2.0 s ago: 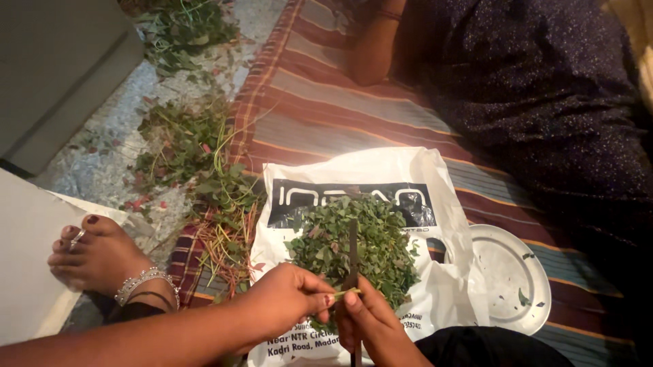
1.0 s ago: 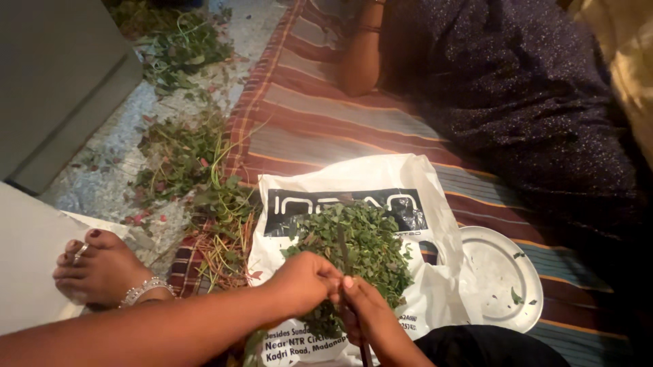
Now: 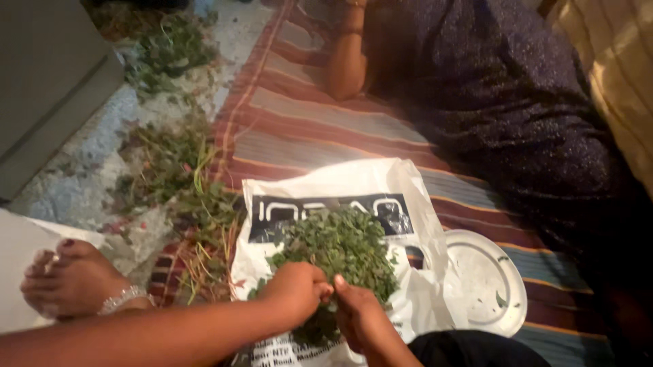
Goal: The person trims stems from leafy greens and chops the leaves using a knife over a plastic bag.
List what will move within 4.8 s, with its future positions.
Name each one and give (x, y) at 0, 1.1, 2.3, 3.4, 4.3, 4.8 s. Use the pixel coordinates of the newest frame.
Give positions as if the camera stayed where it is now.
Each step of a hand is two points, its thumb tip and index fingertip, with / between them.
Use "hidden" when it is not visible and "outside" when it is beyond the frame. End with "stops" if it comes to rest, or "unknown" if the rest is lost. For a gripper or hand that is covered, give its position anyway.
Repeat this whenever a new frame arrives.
dark-bladed kitchen knife: (336, 285) (341, 263) (355, 274) (339, 271) (338, 275) (344, 266)
bunch of leafy green stems: (308, 316) (314, 303) (304, 312) (310, 308) (314, 310) (323, 306)
left hand: (329, 288)/(321, 297) (326, 274)/(321, 284) (322, 285)/(319, 308) (327, 279)/(323, 284) (331, 283)/(328, 289) (337, 285)/(328, 274)
right hand: (342, 277)/(331, 300) (343, 268)/(332, 289) (339, 277)/(342, 285) (345, 272)/(348, 303) (348, 274)/(346, 299) (343, 275)/(342, 292)

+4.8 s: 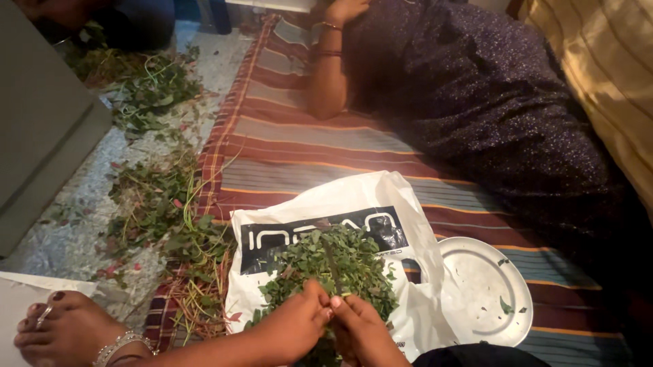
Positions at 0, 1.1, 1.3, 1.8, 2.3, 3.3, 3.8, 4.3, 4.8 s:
bunch of leafy green stems: (318, 334) (307, 343) (303, 345) (302, 348) (304, 338) (300, 345) (292, 356) stops
left hand: (330, 310)/(322, 300) (327, 309)/(323, 317) (320, 303)/(318, 310) (327, 308)/(320, 325) (332, 315)/(310, 332) stops

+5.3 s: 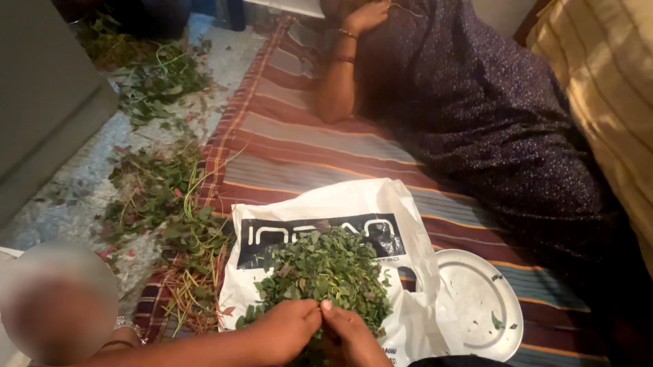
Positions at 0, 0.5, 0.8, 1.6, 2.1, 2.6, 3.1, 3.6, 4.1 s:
bunch of leafy green stems: (302, 347) (307, 325) (302, 333) (301, 341) (297, 338) (278, 348) (298, 323) (282, 348) (280, 354)
left hand: (318, 312)/(315, 322) (319, 306)/(317, 328) (316, 312)/(318, 330) (312, 312)/(308, 319) (305, 309)/(301, 326) (310, 307)/(304, 331) (311, 307)/(311, 329) (313, 306)/(305, 326) (312, 300)/(305, 326)

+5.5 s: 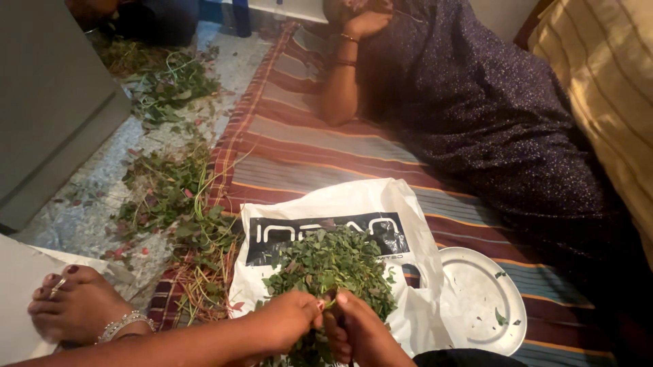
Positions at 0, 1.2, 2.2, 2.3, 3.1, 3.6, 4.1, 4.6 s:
dark-bladed kitchen knife: (335, 296) (378, 281) (347, 290) (345, 289) (348, 284) (330, 299) (340, 296) (315, 294)
bunch of leafy green stems: (302, 331) (298, 333) (301, 336) (300, 335) (294, 338) (262, 359) (279, 356) (283, 348)
left hand: (320, 304)/(315, 327) (308, 319)/(299, 344) (309, 324)/(301, 348) (308, 323)/(300, 347) (304, 332)/(297, 351) (306, 307)/(302, 335) (317, 318)/(318, 329) (313, 314)/(314, 328)
right hand: (341, 295)/(332, 317) (362, 286)/(363, 293) (339, 301)/(349, 309) (352, 289)/(347, 307) (357, 280)/(339, 293) (318, 312)/(320, 306) (320, 313)/(324, 305) (322, 305)/(313, 322)

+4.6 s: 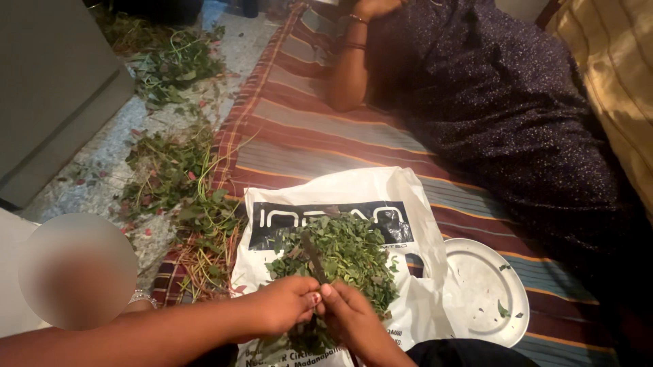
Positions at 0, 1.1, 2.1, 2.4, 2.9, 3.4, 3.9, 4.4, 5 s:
dark-bladed kitchen knife: (320, 277) (327, 282) (334, 287) (332, 283) (352, 282) (342, 277) (339, 281) (337, 280) (343, 273)
bunch of leafy green stems: (288, 328) (307, 298) (325, 310) (324, 291) (328, 296) (311, 327) (285, 335) stops
left hand: (317, 296)/(318, 310) (314, 300)/(304, 285) (329, 299)/(321, 296) (322, 290)/(313, 293) (328, 299)/(321, 300) (329, 292)/(321, 298) (321, 285)/(313, 289) (329, 292)/(322, 314) (333, 297)/(327, 309)
right hand: (327, 288)/(317, 304) (321, 287)/(317, 289) (341, 294)/(328, 293) (340, 288)/(333, 296) (344, 285)/(342, 287) (342, 286)/(336, 296) (347, 280)/(346, 312) (338, 291)/(331, 306) (343, 283)/(332, 298)

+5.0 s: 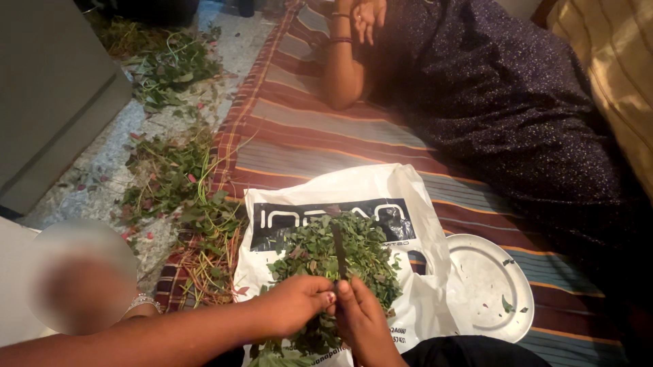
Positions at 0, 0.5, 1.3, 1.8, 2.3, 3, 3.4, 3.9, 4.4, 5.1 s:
dark-bladed kitchen knife: (343, 273) (338, 275) (361, 266) (363, 267) (348, 274) (340, 271) (330, 277) (324, 272) (329, 272) (334, 275)
left hand: (333, 297)/(328, 309) (335, 291)/(329, 295) (306, 263)/(301, 272) (307, 268)/(303, 281) (327, 287)/(323, 304) (322, 286)/(319, 303) (329, 289)/(322, 294) (324, 283)/(315, 289) (325, 291)/(317, 297) (324, 291)/(319, 298)
right hand: (343, 283)/(332, 298) (344, 277)/(326, 289) (354, 275)/(350, 283) (350, 277)/(358, 269) (331, 290)/(326, 283) (333, 280)/(331, 284) (340, 277)/(338, 307) (334, 278)/(332, 306) (330, 285)/(323, 295) (332, 284)/(327, 299)

